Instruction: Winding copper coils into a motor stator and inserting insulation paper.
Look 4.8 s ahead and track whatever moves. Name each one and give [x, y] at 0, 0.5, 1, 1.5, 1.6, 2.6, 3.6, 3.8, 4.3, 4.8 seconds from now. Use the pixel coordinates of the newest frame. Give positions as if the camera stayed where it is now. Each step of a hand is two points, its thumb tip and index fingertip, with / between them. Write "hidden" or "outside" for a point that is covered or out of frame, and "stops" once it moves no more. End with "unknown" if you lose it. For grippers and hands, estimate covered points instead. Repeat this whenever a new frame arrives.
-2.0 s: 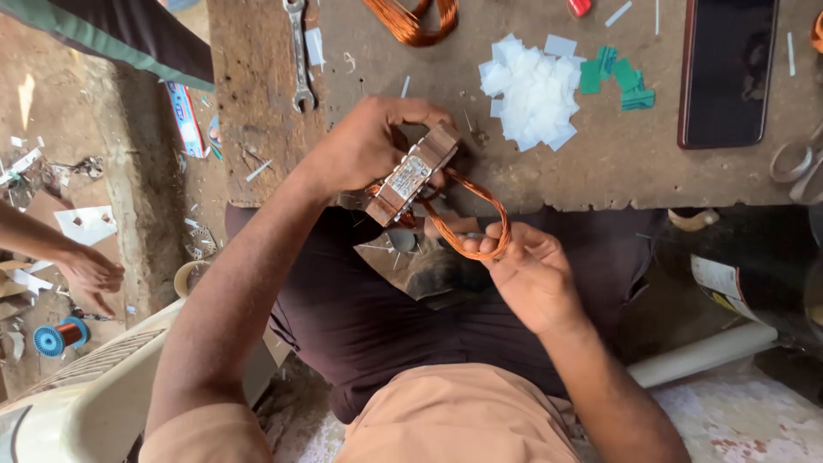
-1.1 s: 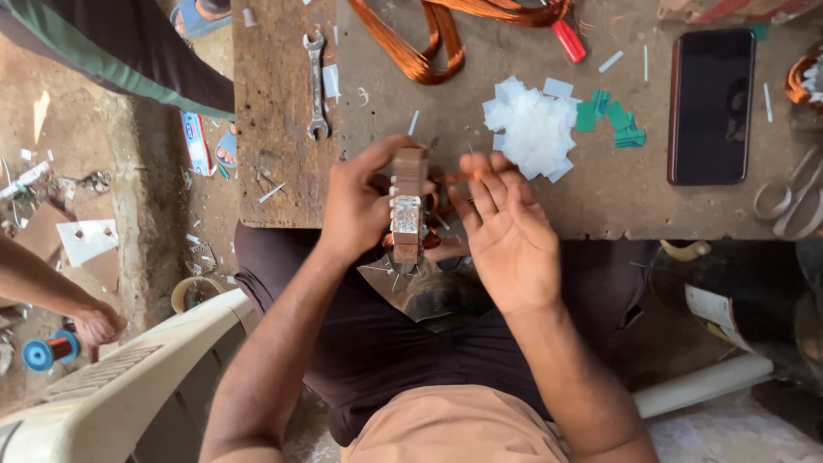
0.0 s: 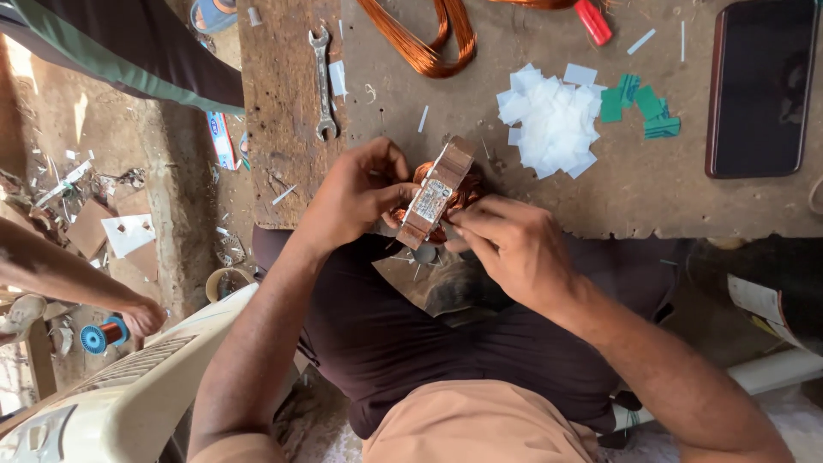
left hand: [416, 186]/[404, 180] [428, 175]/[442, 173] [440, 206]/[453, 188] [415, 200]/[436, 189] [415, 201]/[433, 193] [402, 203]/[420, 191] [407, 201]/[412, 195] [415, 197]/[417, 181] [410, 190]/[442, 158] [411, 189]/[437, 148]
right hand: [463, 230]/[458, 218] [456, 232]/[451, 217] [455, 222]/[448, 208] [454, 225]/[453, 210] [454, 226]/[454, 211] [444, 227]/[449, 212] [443, 227]/[456, 212] [443, 236]/[444, 208] [439, 239]/[446, 231] [488, 199]/[505, 168]

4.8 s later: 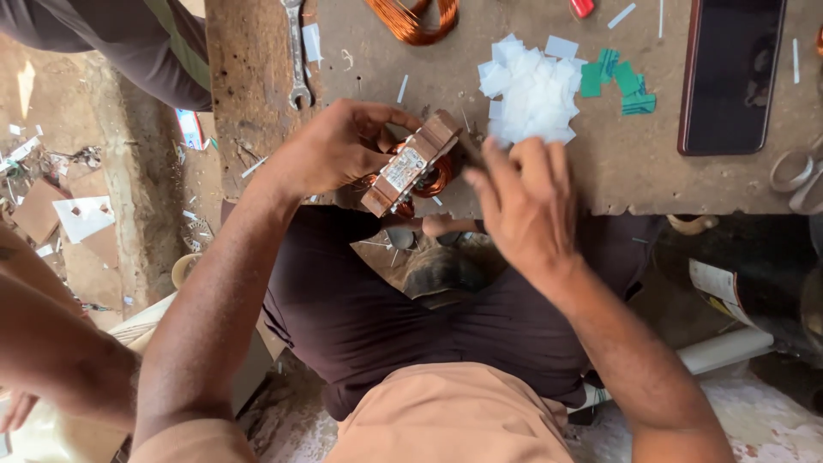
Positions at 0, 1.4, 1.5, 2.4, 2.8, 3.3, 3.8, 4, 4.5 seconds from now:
copper wire coil: [435, 175] [444, 173] [444, 173] [444, 166] [439, 172] [443, 170] [443, 163] [444, 158] [431, 163]
small white insulation paper piece: hidden [448, 206] [436, 194] [417, 193] hidden hidden hidden hidden hidden
left hand: [393, 166]/[418, 124] [299, 196]/[316, 203] [305, 167]/[308, 169] [408, 169]/[416, 144] [390, 172]/[410, 148] [405, 173]/[419, 146] [399, 167]/[420, 138] [406, 174]/[423, 137] [382, 167]/[407, 79]
right hand: [470, 176]/[488, 144] [464, 217]/[460, 206] [448, 203]/[446, 189] [431, 202]/[426, 191] [435, 207]/[436, 189] [434, 204]/[433, 190] [428, 208]/[436, 185] [435, 201]/[437, 177] [430, 157]/[438, 130]

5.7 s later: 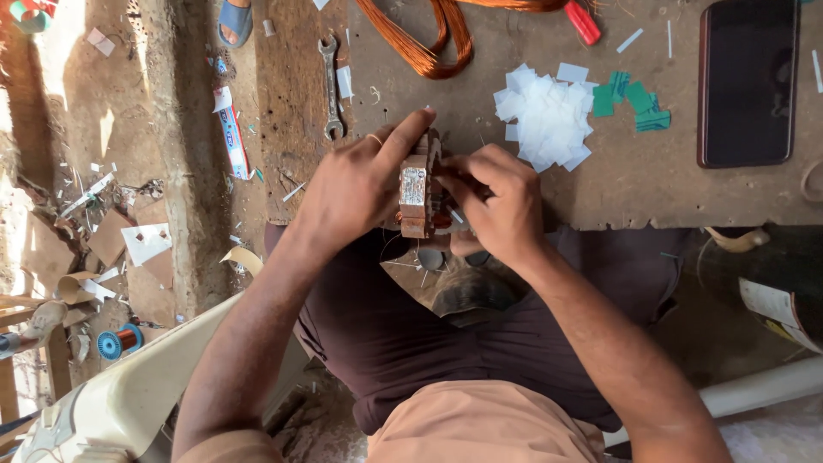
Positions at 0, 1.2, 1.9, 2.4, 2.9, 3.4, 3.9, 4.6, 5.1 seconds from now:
left hand: [392, 165]/[422, 104] [403, 170]/[421, 125] [409, 176]/[420, 193] [412, 172]/[422, 190] [416, 161]/[423, 187] [415, 175]/[426, 186] [403, 188]/[413, 166] [403, 195]/[417, 167] [407, 184]/[419, 166]
right hand: [449, 179]/[447, 163] [452, 166]/[447, 159] [452, 213]/[456, 180] [447, 193]/[459, 176] [432, 239]/[459, 202] [460, 222]/[449, 196] [446, 219]/[459, 191] [464, 181]/[451, 164] [463, 186]/[452, 160]

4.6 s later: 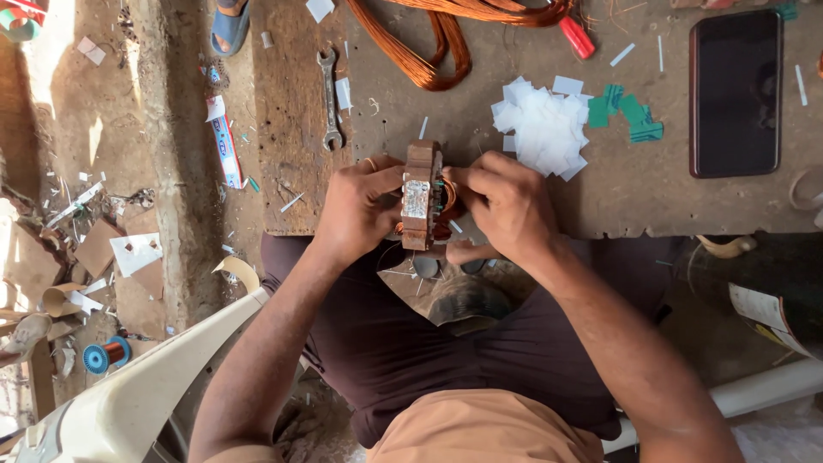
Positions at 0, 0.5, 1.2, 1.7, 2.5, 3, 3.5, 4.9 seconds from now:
left hand: [405, 202]/[418, 175] [409, 191]/[420, 173] [400, 180]/[421, 135] [407, 179]/[432, 137] [407, 187]/[423, 197] [414, 203]/[425, 176] [409, 194]/[419, 172] [415, 187]/[433, 136]
right hand: [464, 188]/[452, 172] [464, 192]/[453, 168] [451, 196]/[456, 178] [453, 191]/[451, 178] [477, 228]/[461, 204] [457, 199]/[461, 181] [462, 190]/[455, 173] [457, 201]/[456, 178]

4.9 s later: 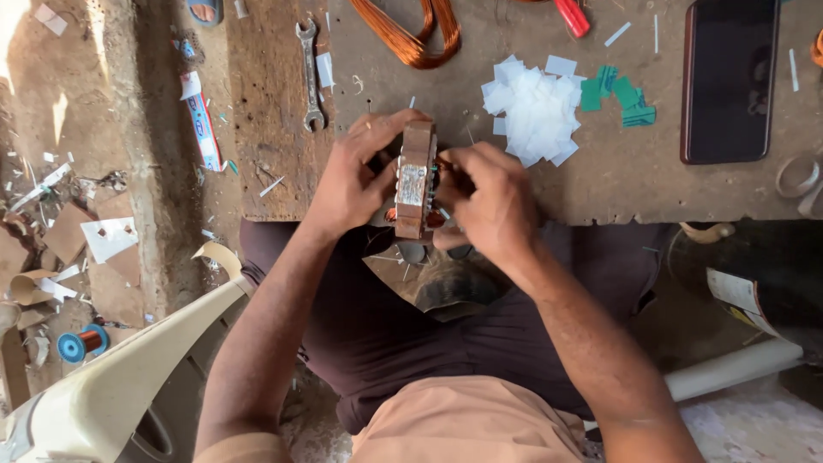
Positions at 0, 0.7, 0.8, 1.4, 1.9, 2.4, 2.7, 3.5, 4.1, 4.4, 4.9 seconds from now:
metal motor stator with label: [414, 181] [412, 181] [412, 179] [419, 172] [419, 172] [419, 172] [419, 173] [427, 170] [424, 172] [427, 171] [434, 171]
copper wire coil: [440, 175] [442, 182] [441, 182] [445, 175] [445, 175] [445, 175] [444, 180] [450, 181] [450, 182] [453, 182] [463, 178]
small white insulation paper piece: hidden hidden hidden [501, 224] [466, 278] [479, 197] [448, 157] hidden hidden hidden hidden
left hand: [403, 165]/[422, 111] [408, 168]/[422, 112] [412, 168]/[421, 109] [379, 234]/[365, 242] [457, 291]/[461, 273] [360, 202]/[369, 209] [407, 146]/[408, 105] [418, 157]/[422, 106] [405, 158]/[428, 104] [412, 156]/[433, 102] [422, 151]/[438, 103]
right hand: [447, 181]/[446, 156] [466, 186]/[456, 171] [511, 175]/[510, 156] [514, 231]/[513, 224] [473, 286]/[475, 268] [500, 210]/[489, 204] [462, 172]/[461, 155] [457, 164]/[459, 152] [457, 161]/[461, 155] [456, 160]/[470, 149] [463, 157]/[487, 134]

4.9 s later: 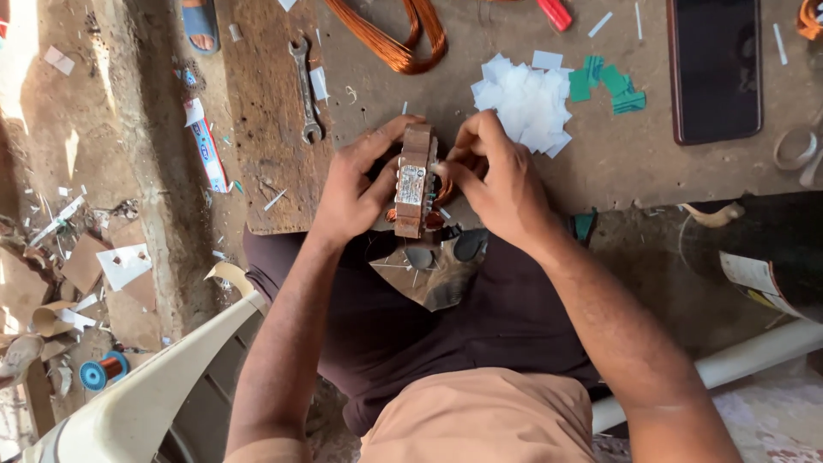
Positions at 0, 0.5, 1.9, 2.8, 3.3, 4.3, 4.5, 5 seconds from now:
metal motor stator with label: [414, 181] [414, 186] [377, 155] [388, 183] [377, 205] [421, 164] [423, 170] [419, 172]
copper wire coil: [444, 186] [446, 186] [379, 181] [381, 210] [403, 201] hidden hidden [434, 196]
left hand: [402, 163]/[414, 116] [398, 169]/[413, 120] [353, 127]/[364, 116] [373, 153]/[392, 161] [384, 217]/[364, 179] [421, 162]/[421, 151] [429, 170]/[424, 161] [430, 157]/[426, 150]
right hand: [443, 167]/[464, 143] [436, 163]/[459, 147] [399, 230]/[390, 203] [466, 187]/[470, 175] [415, 258]/[409, 243] [412, 219]/[421, 196] [396, 231]/[407, 191] [415, 221]/[406, 214]

